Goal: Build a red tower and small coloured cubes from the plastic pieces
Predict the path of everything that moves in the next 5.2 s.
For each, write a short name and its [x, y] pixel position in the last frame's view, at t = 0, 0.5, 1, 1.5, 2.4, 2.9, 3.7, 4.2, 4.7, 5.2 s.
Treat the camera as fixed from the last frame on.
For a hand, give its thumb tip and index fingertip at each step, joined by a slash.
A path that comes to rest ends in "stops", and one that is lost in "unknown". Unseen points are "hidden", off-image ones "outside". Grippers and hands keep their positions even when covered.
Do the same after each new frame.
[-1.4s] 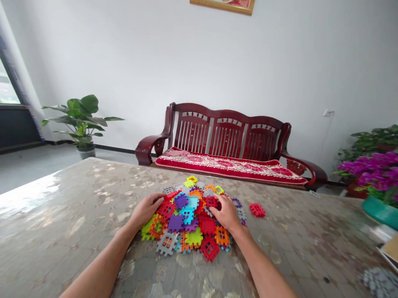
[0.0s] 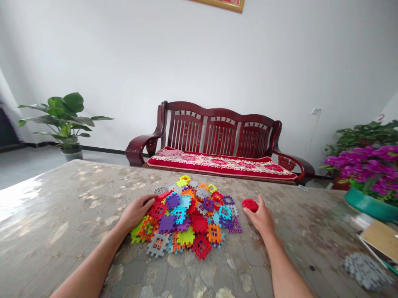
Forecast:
red open-frame tile: [216, 198] [216, 198] [219, 202] [231, 207] [242, 200] [250, 204] stops
solid red tile: [199, 223] [199, 223] [199, 223] [199, 223] [199, 223] [199, 223] [199, 223] [199, 223] [199, 220] [235, 208]
right hand: [246, 207]/[259, 195] [235, 202]/[236, 193] [223, 202]/[219, 196] [239, 209]/[231, 203] [240, 203]/[245, 194] [249, 204]/[259, 198] [246, 203]/[258, 193] [235, 204]/[236, 196] [205, 230]/[198, 224] [239, 202]/[235, 194]

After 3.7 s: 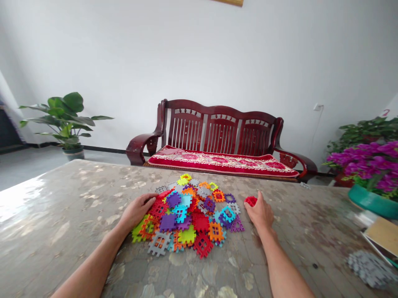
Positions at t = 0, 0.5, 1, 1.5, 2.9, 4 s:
solid red tile: [201, 221] [201, 221] [201, 218] [236, 206] [253, 200] [253, 201]
right hand: [248, 201]/[259, 191] [236, 202]/[238, 194] [206, 229]/[199, 222] [240, 201]/[237, 192] [254, 202]/[262, 190] [219, 240]/[212, 216]

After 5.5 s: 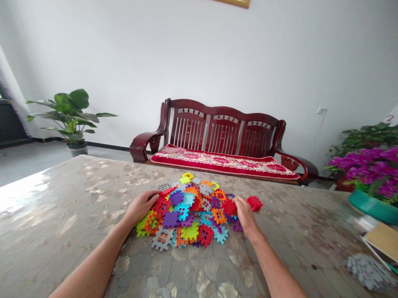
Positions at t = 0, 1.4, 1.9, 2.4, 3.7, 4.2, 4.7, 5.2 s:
solid red tile: [230, 207] [254, 201] [255, 199] [254, 200] [254, 200] [254, 200] [254, 200] hidden
red window tile: [205, 235] [205, 235] [205, 235] [205, 235] [205, 233] [235, 207] [235, 209] [254, 198]
right hand: [235, 198]/[232, 206] [256, 202]/[256, 194] [252, 202]/[261, 191] [250, 204]/[266, 194] [202, 241]/[199, 229] [237, 200]/[234, 199] [233, 213]/[233, 204] [254, 199]/[258, 193]

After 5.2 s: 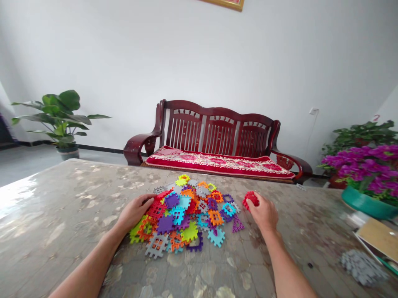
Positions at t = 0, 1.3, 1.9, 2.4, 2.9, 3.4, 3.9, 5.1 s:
red open-frame tile: hidden hidden [205, 205] [205, 206] [206, 201] [217, 196] [222, 195] [252, 194]
right hand: [251, 199]/[254, 193] [223, 202]/[217, 197] [214, 208]/[209, 201] [206, 210]/[201, 203] [206, 207]/[206, 206] [224, 191]/[222, 195] [228, 192]/[226, 195] [251, 197]/[256, 190]

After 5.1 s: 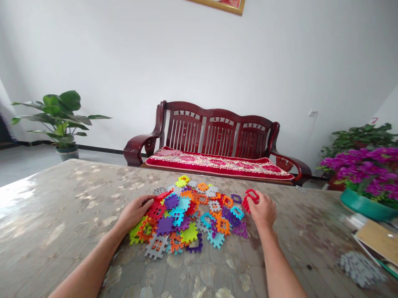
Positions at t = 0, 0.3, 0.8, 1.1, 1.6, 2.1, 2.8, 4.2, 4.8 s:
solid red tile: [191, 209] [191, 209] [191, 209] [191, 209] [199, 206] [222, 205] [243, 193] [251, 199] [251, 199]
red window tile: hidden hidden hidden hidden hidden hidden hidden [216, 199] [227, 205]
right hand: [251, 198]/[256, 192] [250, 201]/[258, 193] [231, 197]/[231, 192] [200, 214]/[191, 207] [205, 206]/[202, 205] [228, 198]/[227, 195] [240, 195]/[244, 188] [222, 200]/[220, 199] [236, 205]/[230, 200]

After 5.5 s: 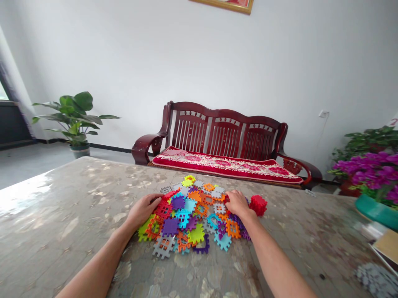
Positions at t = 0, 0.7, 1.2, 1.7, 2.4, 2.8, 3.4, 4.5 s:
red window tile: [227, 201] [235, 206] [234, 205] [228, 204] [253, 194] [263, 197] [259, 199] [259, 201]
right hand: [230, 203]/[225, 196] [243, 214]/[236, 205] [234, 204]/[235, 199] [225, 199]/[234, 198] [249, 197]/[256, 188] [264, 203]/[270, 190] [256, 199]/[266, 190] [254, 209]/[270, 198]

